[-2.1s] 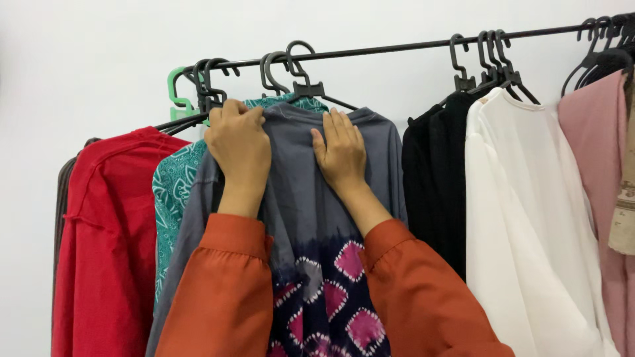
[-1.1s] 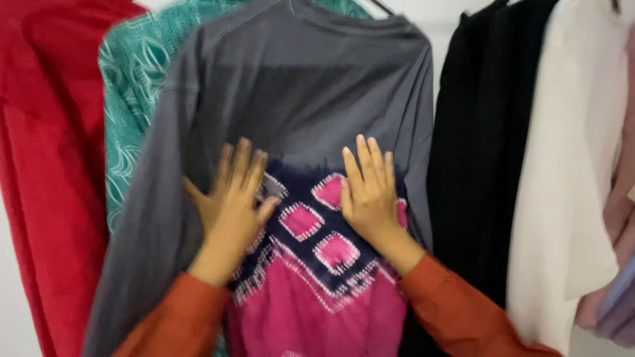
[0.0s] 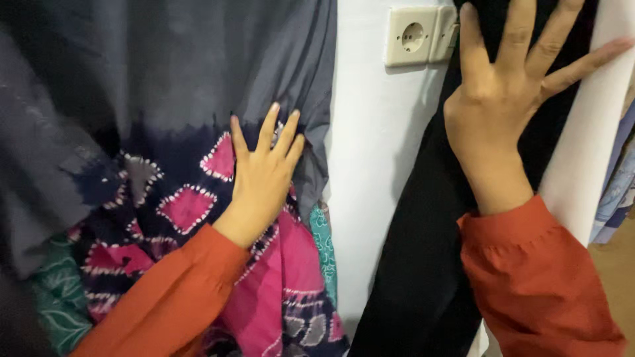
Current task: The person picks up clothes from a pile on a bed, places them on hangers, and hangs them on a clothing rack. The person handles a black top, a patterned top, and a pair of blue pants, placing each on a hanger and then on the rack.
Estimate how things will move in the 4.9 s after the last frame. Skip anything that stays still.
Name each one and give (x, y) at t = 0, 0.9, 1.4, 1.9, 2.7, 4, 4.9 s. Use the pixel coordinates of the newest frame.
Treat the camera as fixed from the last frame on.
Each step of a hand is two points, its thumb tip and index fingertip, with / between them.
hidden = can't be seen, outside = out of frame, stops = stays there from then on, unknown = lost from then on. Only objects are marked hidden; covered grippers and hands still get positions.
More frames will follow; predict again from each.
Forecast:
gray and pink tie-dye top: (184, 159) (171, 140) (130, 203) (130, 203) (130, 203) hidden hidden
black top: (446, 218) (402, 106) (402, 106) (402, 106) hidden hidden hidden
left hand: (289, 164)/(302, 134) (217, 218)/(198, 174) outside outside unknown
right hand: (512, 70)/(470, 29) (232, 152)/(227, 120) outside outside unknown

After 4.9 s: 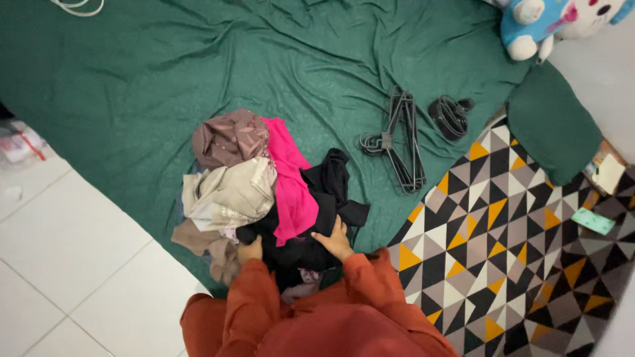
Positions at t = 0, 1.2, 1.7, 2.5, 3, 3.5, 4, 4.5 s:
blue pants: (185, 203) (238, 212) (260, 210) (288, 213) (336, 214) (317, 195) (303, 171) (303, 175)
pile of mixed clothes: (270, 203) (298, 160) (297, 157) (276, 128) stops
left hand: (271, 228)/(249, 230) (268, 239)/(240, 240) (275, 222)/(276, 228) (188, 184)/(211, 183) (210, 141)/(221, 154) (302, 183)/(302, 197) (333, 167)/(336, 176) (328, 172)/(331, 177)
right hand: (312, 234)/(342, 211) (323, 230)/(338, 212) (309, 249)/(333, 216) (365, 187)/(360, 177) (473, 202)/(469, 197) (385, 230)/(388, 224) (379, 198)/(375, 185) (386, 188)/(383, 182)

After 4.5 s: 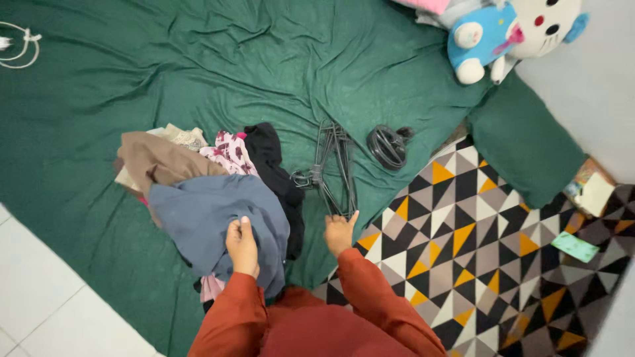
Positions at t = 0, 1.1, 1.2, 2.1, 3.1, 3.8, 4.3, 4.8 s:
blue pants: (220, 223) outside outside outside outside outside outside outside
black plastic hanger: (332, 174) (311, 231) (298, 252) outside outside outside outside outside
left hand: (245, 219)/(250, 225) outside outside outside outside outside outside outside
right hand: (331, 226)/(329, 220) outside outside outside outside unknown

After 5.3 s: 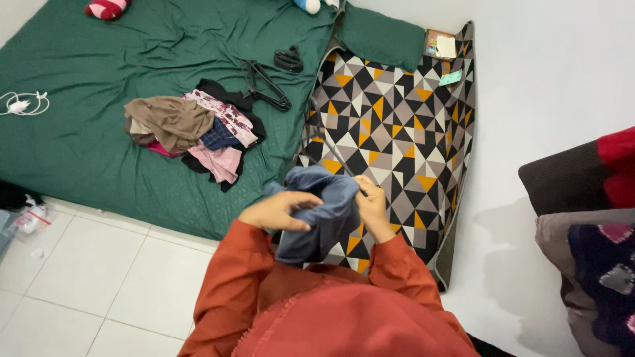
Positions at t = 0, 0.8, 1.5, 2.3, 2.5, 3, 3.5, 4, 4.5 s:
blue pants: (319, 208) (350, 200) (312, 208) (288, 178) (290, 181) (301, 190) (305, 191) (307, 191) (330, 207)
black plastic hanger: (327, 154) (344, 126) (366, 163) (375, 141) (380, 160) (366, 132) (329, 148) (350, 175) (361, 175)
left hand: (308, 225)/(320, 202) (322, 207)/(304, 182) (276, 156)/(286, 161) (275, 155)/(267, 126) (277, 148)/(271, 129) (291, 143)/(286, 131) (277, 135)/(273, 128) (246, 119)/(242, 118) (295, 146)/(289, 142)
right hand: (353, 189)/(345, 181) (390, 170)/(385, 162) (380, 187)/(373, 180) (376, 201)/(381, 189) (383, 184)/(386, 177) (402, 168)/(399, 160) (362, 176)/(356, 167) (376, 189)/(369, 181) (370, 185)/(365, 177)

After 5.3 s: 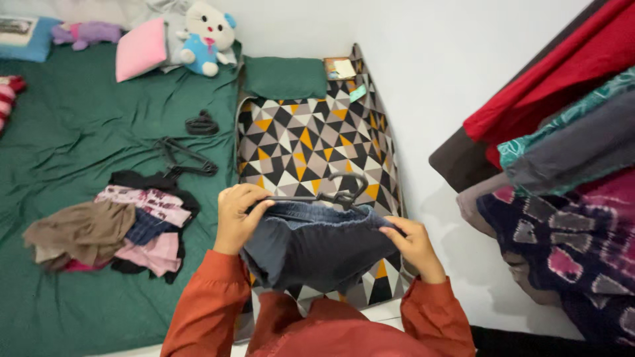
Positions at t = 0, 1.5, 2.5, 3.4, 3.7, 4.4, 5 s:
blue pants: (316, 246) (395, 169) (449, 181) (435, 142) (412, 127) (473, 76) (595, 2)
black plastic hanger: (327, 198) (425, 94) (554, 104) (507, 60) (475, 42) outside outside
red top: (551, 84) (551, 84) (551, 84) (551, 84) (551, 84) (551, 84) outside
left hand: (271, 202)/(268, 197) (394, 88)/(396, 82) (476, 125)/(503, 122) (427, 64)/(449, 50) (399, 35)/(416, 21) outside outside
right hand: (383, 230)/(382, 223) (466, 170)/(483, 158) (500, 156)/(492, 152) (504, 100)/(524, 89) (501, 99)/(521, 88) outside outside

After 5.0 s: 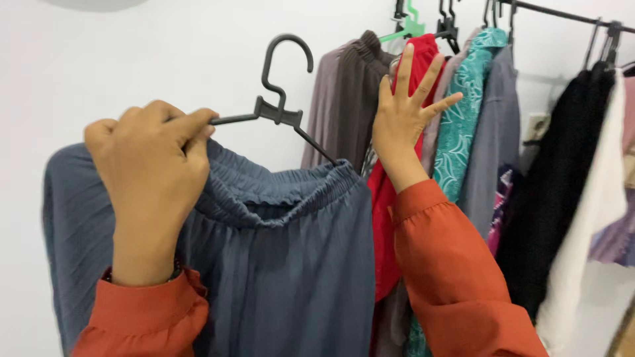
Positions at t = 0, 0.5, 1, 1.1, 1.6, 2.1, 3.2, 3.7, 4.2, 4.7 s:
blue pants: (253, 263) (270, 214) (302, 188) (302, 183) (303, 169) (317, 183) stops
black plastic hanger: (278, 114) (292, 37) (330, 26) (333, 17) outside (378, 22) hidden hidden hidden hidden
gray and pink tie-dye top: (498, 164) (500, 152) (421, 140) (421, 140) (421, 140) (421, 140) (421, 140) (421, 140) (421, 140) hidden
red top: (402, 169) (430, 200) (405, 185) (398, 184) (378, 181) (393, 200) (384, 160) (362, 188) (362, 188) hidden
teal floral top: (461, 134) (482, 110) (401, 112) (401, 112) (401, 112) (401, 112) (401, 112) (401, 112) (401, 112) hidden
left hand: (205, 123)/(212, 124) (232, 56)/(237, 53) (288, 37)/(290, 34) (290, 31)/(294, 27) (310, 6)/(315, 7) (347, 57)/(336, 20) (288, 265)/(288, 240) outside outside unknown
right hand: (391, 93)/(389, 84) (453, 85)/(456, 62) (372, 104)/(390, 77) (363, 106)/(373, 78) (354, 110)/(357, 78) (380, 126)/(382, 91) (321, 223)/(331, 196) (273, 320)/(281, 285) outside outside

